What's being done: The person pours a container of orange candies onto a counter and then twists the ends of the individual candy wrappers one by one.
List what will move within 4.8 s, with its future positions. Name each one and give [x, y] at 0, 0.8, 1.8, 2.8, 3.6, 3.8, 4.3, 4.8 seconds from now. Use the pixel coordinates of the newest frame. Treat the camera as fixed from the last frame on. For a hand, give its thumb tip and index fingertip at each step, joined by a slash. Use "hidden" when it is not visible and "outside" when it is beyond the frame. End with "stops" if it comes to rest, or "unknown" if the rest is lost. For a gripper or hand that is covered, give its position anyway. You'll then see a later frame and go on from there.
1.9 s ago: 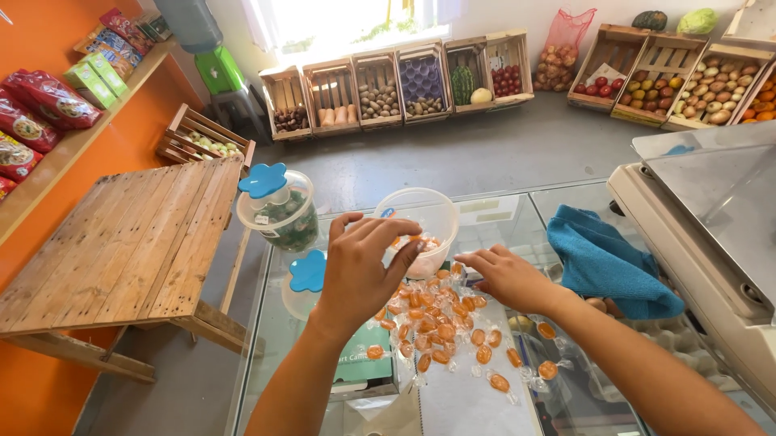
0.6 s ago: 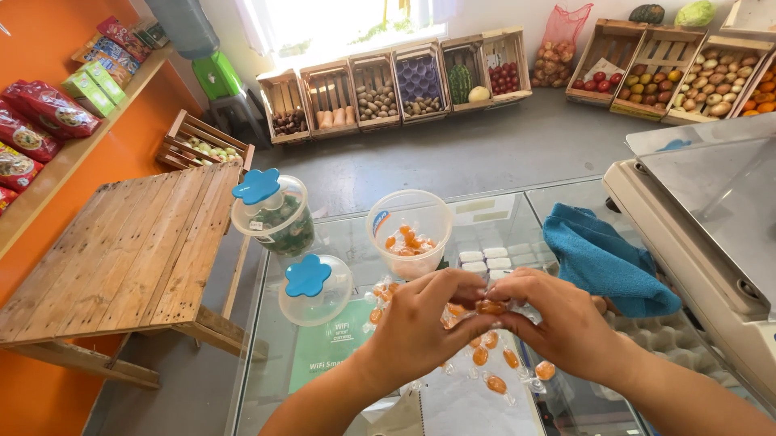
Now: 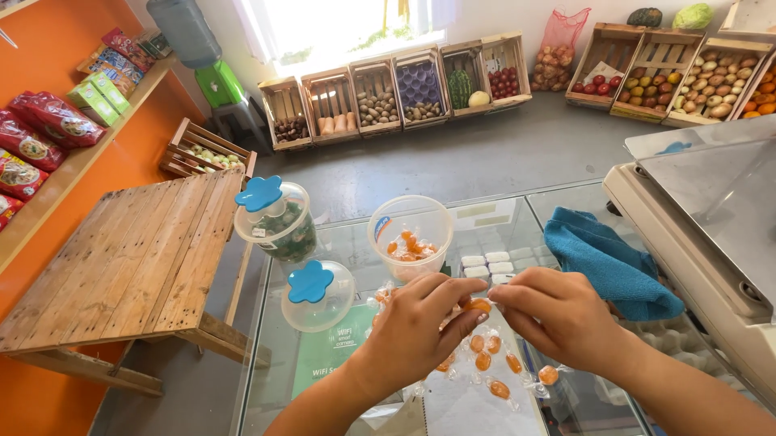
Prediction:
wrapped orange candy: [479, 306] [481, 294] [417, 229] hidden hidden hidden hidden hidden
wrapped orange candy: hidden hidden hidden [490, 292] [473, 284] [478, 287] [427, 232] hidden
left hand: [481, 310]/[482, 286] [472, 288]/[475, 279] [414, 236]/[416, 223] [472, 294]/[478, 280] [478, 281]/[476, 307] [481, 278]/[478, 294] [427, 231]/[420, 223] [435, 262]/[422, 236]
right hand: [498, 308]/[493, 297] [514, 300]/[514, 279] [489, 281]/[482, 257] [493, 305]/[490, 290] [489, 300]/[481, 288] [498, 279]/[485, 283] [488, 279]/[483, 260] [474, 319]/[469, 302]

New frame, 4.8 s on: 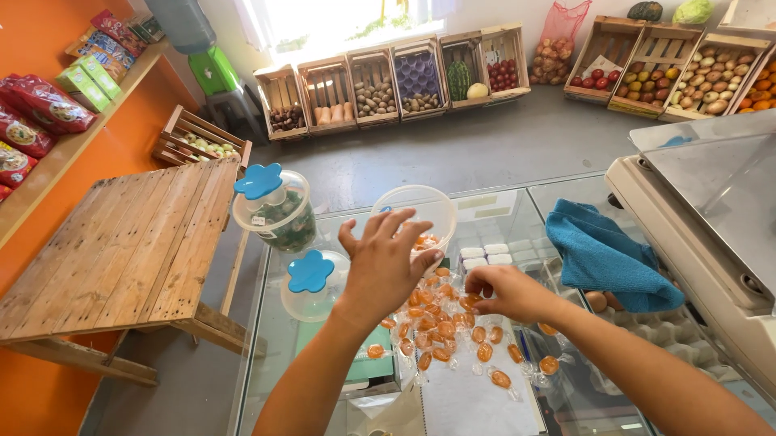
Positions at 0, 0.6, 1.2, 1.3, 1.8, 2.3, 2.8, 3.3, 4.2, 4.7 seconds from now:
wrapped orange candy: [470, 300] [488, 287] [499, 309] [498, 340] [484, 323] [473, 306] [426, 226] hidden hidden hidden
wrapped orange candy: hidden hidden hidden hidden hidden hidden hidden [465, 305] [487, 300] [484, 292]
left hand: [439, 253]/[426, 227] [479, 283]/[477, 275] [483, 281]/[488, 312] [463, 328]/[475, 336] [470, 326]/[499, 317] [473, 293]/[462, 290] [430, 236]/[429, 220] [436, 254]/[435, 235] [474, 282]/[474, 291] [484, 292]/[482, 285]
right hand: [475, 311]/[470, 294] [488, 300]/[480, 259] [510, 307]/[477, 285] [511, 336]/[467, 317] [497, 315]/[460, 287] [482, 313]/[473, 257] [492, 268]/[483, 246] [466, 308]/[462, 295] [494, 285]/[472, 281] [494, 281]/[468, 293]

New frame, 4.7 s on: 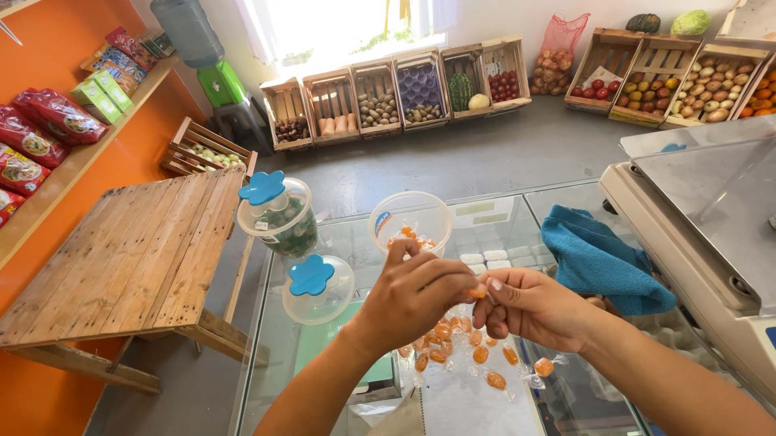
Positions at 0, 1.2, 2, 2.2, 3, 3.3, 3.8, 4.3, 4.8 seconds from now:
wrapped orange candy: hidden hidden [484, 281] [485, 280] [489, 283] [481, 271] [488, 274] [476, 273] [416, 226]
left hand: [476, 289]/[474, 282] [438, 256]/[443, 232] [455, 288]/[451, 257] [470, 293]/[462, 269] [476, 283]/[476, 286] [461, 267]/[466, 267] [472, 278]/[468, 277] [476, 279]/[472, 262] [416, 232]/[416, 224]
right hand: [489, 281]/[464, 293] [478, 315]/[473, 305] [479, 295]/[481, 272] [480, 294]/[483, 269] [488, 286]/[488, 294] [495, 300]/[482, 238] [491, 278]/[493, 258] [492, 269]/[486, 271] [493, 305]/[487, 300]

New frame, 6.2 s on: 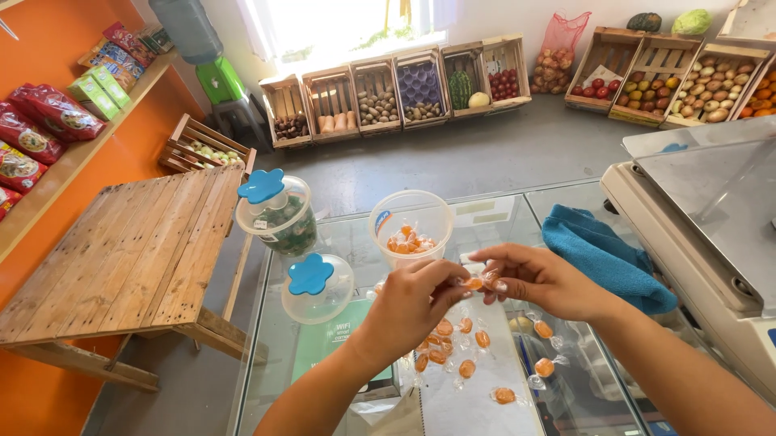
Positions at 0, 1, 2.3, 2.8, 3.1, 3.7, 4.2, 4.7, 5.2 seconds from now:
wrapped orange candy: [474, 283] [481, 293] [444, 241] hidden hidden hidden hidden hidden hidden
wrapped orange candy: hidden hidden hidden [500, 281] [505, 290] [492, 297] [481, 295] [418, 213] [407, 225]
left hand: [465, 290]/[469, 274] [466, 292]/[462, 301] [436, 250]/[441, 239] [465, 290]/[465, 265] [484, 303]/[472, 296] [490, 307]/[495, 285] [487, 297]/[468, 289] [418, 225]/[410, 210] [401, 246]/[412, 241]
right hand: [495, 288]/[473, 265] [489, 298]/[479, 292] [488, 268]/[485, 245] [492, 297]/[494, 252] [491, 307]/[501, 280] [495, 282]/[492, 285] [483, 306]/[468, 286] [495, 270]/[488, 238] [488, 331]/[478, 311]

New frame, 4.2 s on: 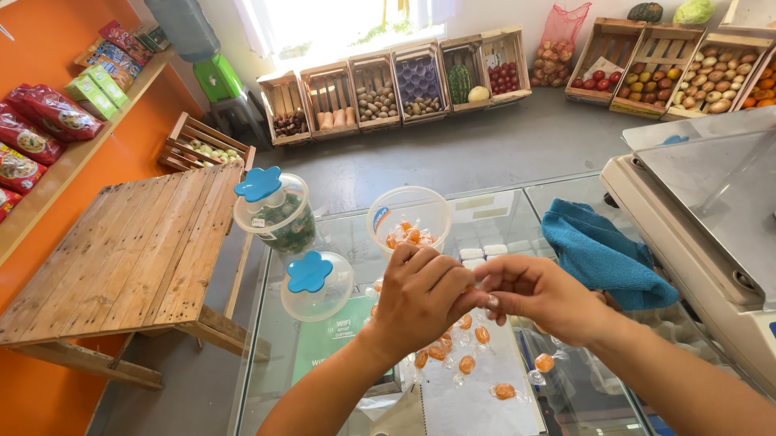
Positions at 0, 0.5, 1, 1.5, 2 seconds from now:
wrapped orange candy: [483, 291] [418, 209] [407, 221] stops
wrapped orange candy: [481, 334] [481, 334] [481, 334] [477, 278] [471, 257]
left hand: [488, 292]/[469, 284] [418, 221]/[409, 206] [401, 242]/[412, 237] [459, 278]/[455, 263] [460, 262]/[458, 259]
right hand: [484, 301]/[469, 281] [496, 265]/[489, 233] [490, 326]/[479, 307] [481, 295]/[476, 277] [471, 273]/[468, 236]

